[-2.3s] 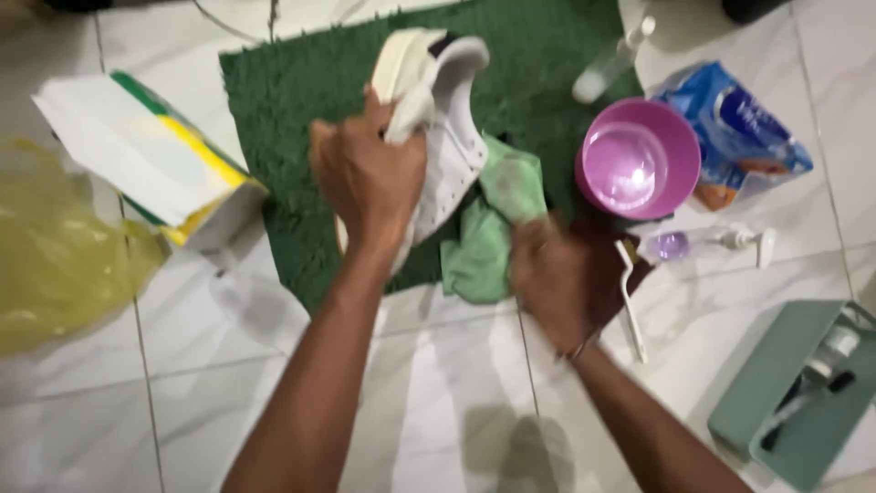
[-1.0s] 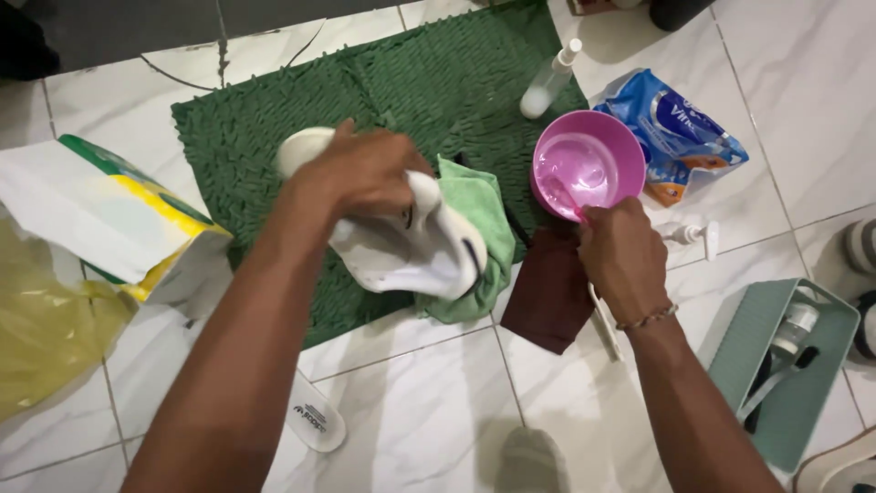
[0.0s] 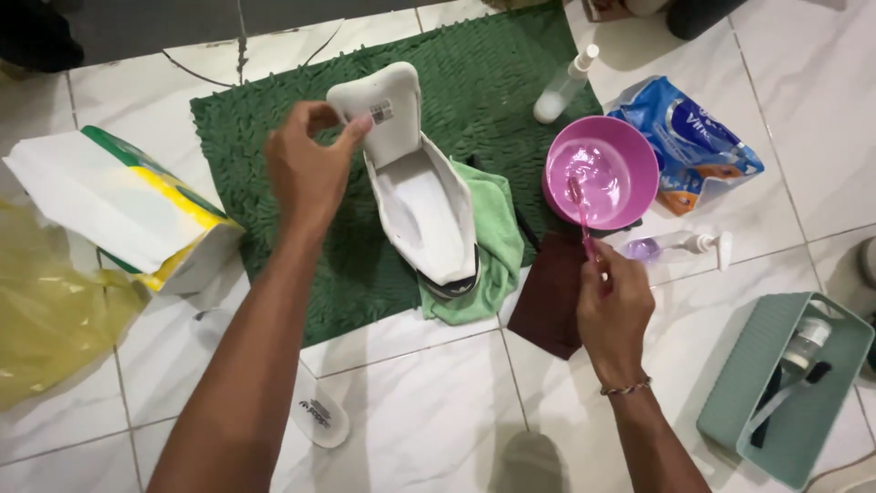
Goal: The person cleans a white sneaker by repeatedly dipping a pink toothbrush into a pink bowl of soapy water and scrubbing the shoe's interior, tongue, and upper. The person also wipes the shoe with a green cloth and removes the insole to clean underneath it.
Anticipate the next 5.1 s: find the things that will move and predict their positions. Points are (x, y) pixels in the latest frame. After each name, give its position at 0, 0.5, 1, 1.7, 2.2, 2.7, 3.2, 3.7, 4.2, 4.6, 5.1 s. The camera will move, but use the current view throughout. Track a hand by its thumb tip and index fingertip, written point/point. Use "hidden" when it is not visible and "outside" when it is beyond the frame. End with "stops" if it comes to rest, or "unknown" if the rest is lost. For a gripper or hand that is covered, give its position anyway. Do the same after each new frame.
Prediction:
white sneaker with black stripes: (411, 199) (399, 206) (412, 198) (438, 225) (424, 217) (428, 224) (427, 222) (422, 218) (413, 223) (417, 214) (416, 208)
pink toothbrush: (584, 230) (582, 230) (397, 227) (418, 251) (430, 257) (424, 258) (418, 253) (418, 249) (417, 252) (424, 258) (424, 249)
left hand: (366, 124)/(336, 117) (345, 143)/(359, 146) (346, 139)/(359, 136) (347, 173)/(370, 166) (330, 171)/(362, 168) (336, 173)/(361, 171) (357, 171)/(374, 172) (362, 176)/(374, 178) (343, 178)/(357, 176) (332, 170)/(352, 169) (331, 166)/(350, 162)
right hand: (600, 259)/(604, 238) (587, 257)/(590, 232) (420, 265)/(406, 230) (436, 265)/(422, 248) (454, 268)/(438, 263) (441, 265)/(431, 261) (436, 273)/(418, 256) (435, 276)/(417, 251) (435, 269)/(422, 270) (445, 270)/(428, 257) (448, 263)/(434, 251)

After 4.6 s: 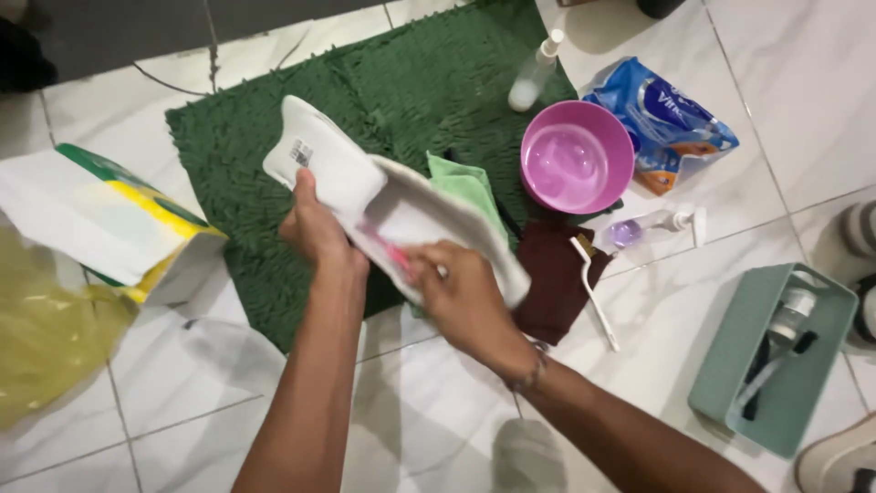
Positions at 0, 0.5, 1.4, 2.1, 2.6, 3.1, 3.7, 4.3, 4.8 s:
white sneaker with black stripes: (393, 212) (390, 206) (382, 217) (382, 204) (379, 201) (375, 205) (390, 215) (400, 229) (356, 217)
pink toothbrush: (396, 255) (396, 246) (408, 217) (421, 209) (408, 210) (414, 208) (419, 178) (416, 186) (423, 202)
left hand: (303, 173)/(325, 171) (300, 169)/(321, 164) (310, 177)/(330, 174) (290, 167)/(317, 160) (296, 167)/(321, 164) (286, 185)/(302, 165) (326, 212)/(371, 184) (342, 202)/(394, 186) (290, 177)/(341, 171)
right hand: (417, 265)/(401, 254) (420, 258)/(406, 247) (420, 225)/(409, 217) (442, 216)/(428, 205) (418, 217)/(407, 202) (430, 214)/(413, 198) (424, 184)/(404, 182) (435, 181)/(422, 173) (483, 211)/(459, 201)

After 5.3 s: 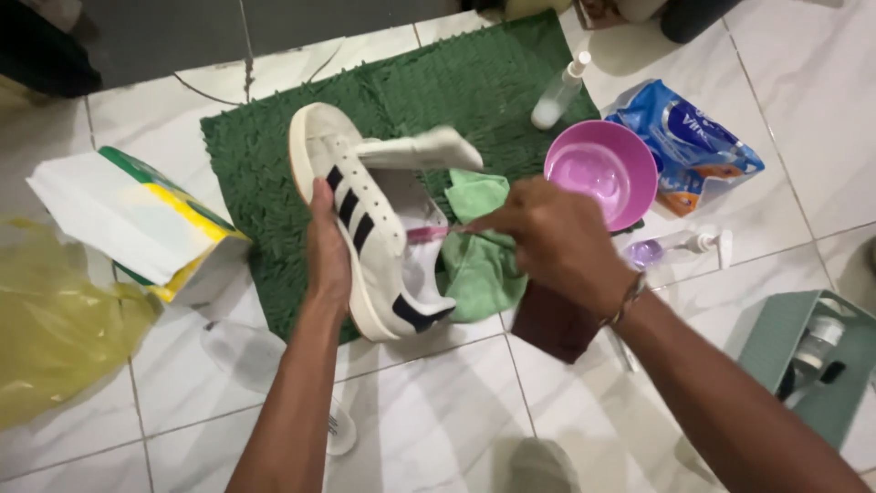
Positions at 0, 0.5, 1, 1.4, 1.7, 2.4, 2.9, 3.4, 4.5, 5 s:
white sneaker with black stripes: (376, 226) (405, 218) (376, 225) (372, 229) (365, 219) (346, 196) (388, 180) (393, 178) (382, 175) (384, 172)
pink toothbrush: (452, 230) (619, 162) (611, 223) (619, 186) (628, 197) (582, 221) (434, 214) (429, 211) (441, 185) (435, 172)
left hand: (315, 187)/(363, 181) (355, 179)/(389, 183) (330, 216)/(329, 175) (344, 168)/(315, 158) (334, 153)/(325, 157) (271, 105)/(280, 103) (361, 74)/(316, 85) (374, 92)/(327, 88) (333, 88)/(290, 69) (340, 82)/(295, 79)
right hand: (518, 241)/(475, 228) (637, 188)/(631, 171) (629, 240)/(629, 223) (633, 207)/(627, 199) (627, 223)/(627, 207) (609, 245)/(607, 230) (476, 204)/(466, 212) (438, 206)/(443, 204) (462, 187)/(460, 190) (463, 181)/(454, 182)

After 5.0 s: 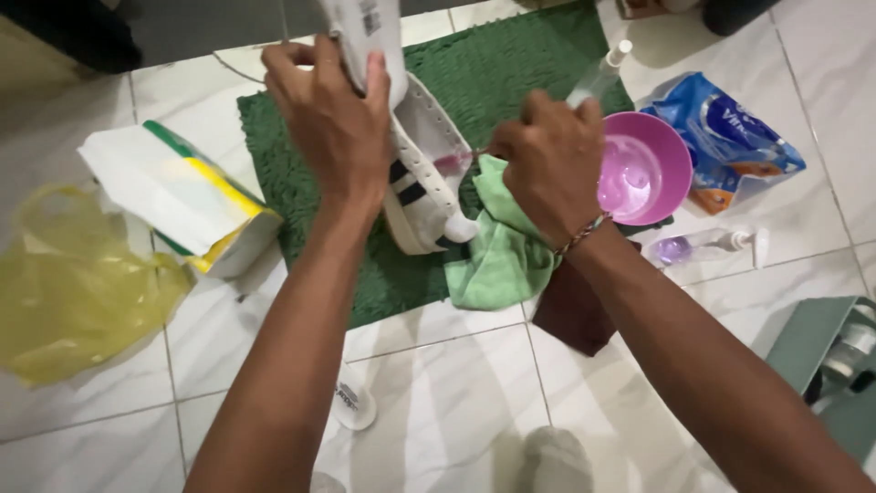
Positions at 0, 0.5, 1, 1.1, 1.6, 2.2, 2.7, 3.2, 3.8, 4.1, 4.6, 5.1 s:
white sneaker with black stripes: (418, 153) (419, 148) (417, 144) (417, 141) (414, 139) (415, 155) (405, 144) (401, 145) (399, 146) (395, 146) (402, 157) (400, 156)
pink toothbrush: (468, 156) (459, 167) (460, 152) (460, 149) (461, 166) (463, 172) (452, 179) (461, 167) (454, 184) (452, 187) (441, 192) (434, 184)
left hand: (381, 59)/(337, 54) (394, 61)/(350, 40) (393, 55)/(350, 40) (393, 61)/(351, 45) (389, 52)/(344, 36) (405, 101)/(352, 34) (382, 105)/(347, 41) (367, 110)/(332, 55) (363, 105)/(324, 55) (361, 109)/(323, 61) (371, 113)/(337, 60) (372, 110)/(333, 62)
right hand: (496, 166)/(487, 168) (492, 152)/(478, 157) (478, 175)/(462, 176) (492, 143)/(481, 145) (483, 161)/(463, 170) (503, 159)/(480, 163) (490, 149)/(475, 154) (491, 157)/(477, 161) (495, 140)/(469, 156) (495, 151)/(469, 163) (453, 163)/(455, 171) (447, 169)/(442, 173)

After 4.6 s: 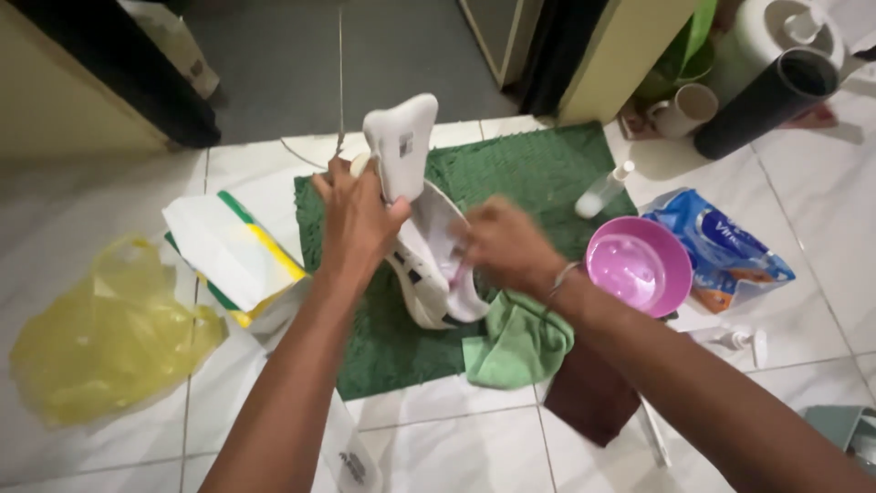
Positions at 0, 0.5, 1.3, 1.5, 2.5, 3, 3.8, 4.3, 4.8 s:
white sneaker with black stripes: (427, 240) (425, 239) (430, 238) (429, 235) (440, 235) (455, 237) (475, 289) stops
pink toothbrush: (458, 271) (453, 264) (480, 248) (491, 224) (635, 236) (646, 298) (567, 305) (527, 324) (522, 325)
left hand: (405, 204)/(382, 163) (405, 202)/(378, 164) (409, 196)/(385, 158) (414, 200)/(390, 162) (422, 206)/(398, 154) (419, 196)/(405, 165) (445, 238)/(439, 221) stops
right hand: (470, 247)/(471, 254) (465, 252)/(460, 255) (522, 245)/(501, 244) (527, 224)/(512, 224) (654, 243)/(657, 241) (656, 318)/(656, 308) (611, 302)/(609, 297) (573, 305)/(558, 303) (561, 307)/(549, 310)

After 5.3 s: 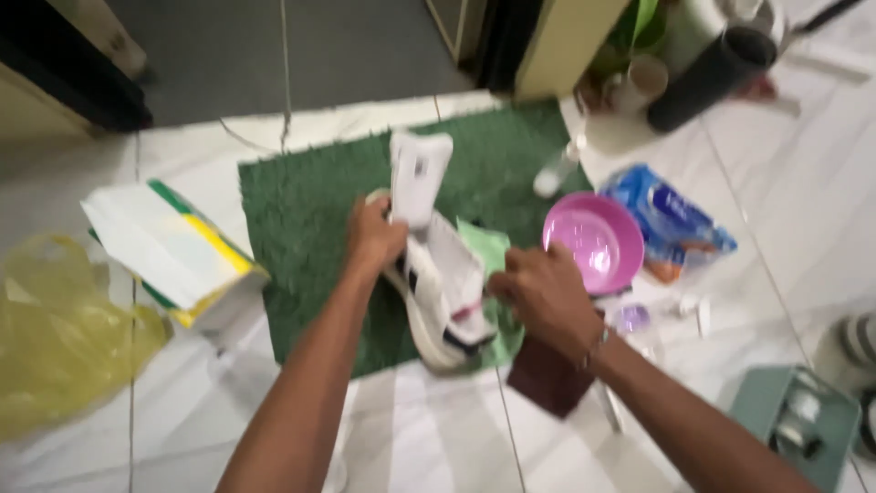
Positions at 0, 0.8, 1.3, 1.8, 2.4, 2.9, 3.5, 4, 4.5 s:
white sneaker with black stripes: (433, 274) (401, 265) (400, 273) (395, 270) stops
pink toothbrush: (474, 307) (456, 300) (454, 296) (453, 279) (460, 248) (461, 251) (469, 249) (460, 247) (465, 291)
left hand: (400, 222)/(396, 205) (432, 250)/(440, 252) (434, 254)/(442, 252) (436, 252)/(445, 246) (436, 258)/(442, 251) stops
right hand: (516, 286)/(503, 284) (487, 274)/(478, 278) (491, 262)/(473, 264) (492, 248)/(479, 252) (488, 225)/(480, 230) (483, 237)/(480, 238) (496, 239)/(495, 238) (491, 231)/(492, 231) (503, 252)/(494, 253)

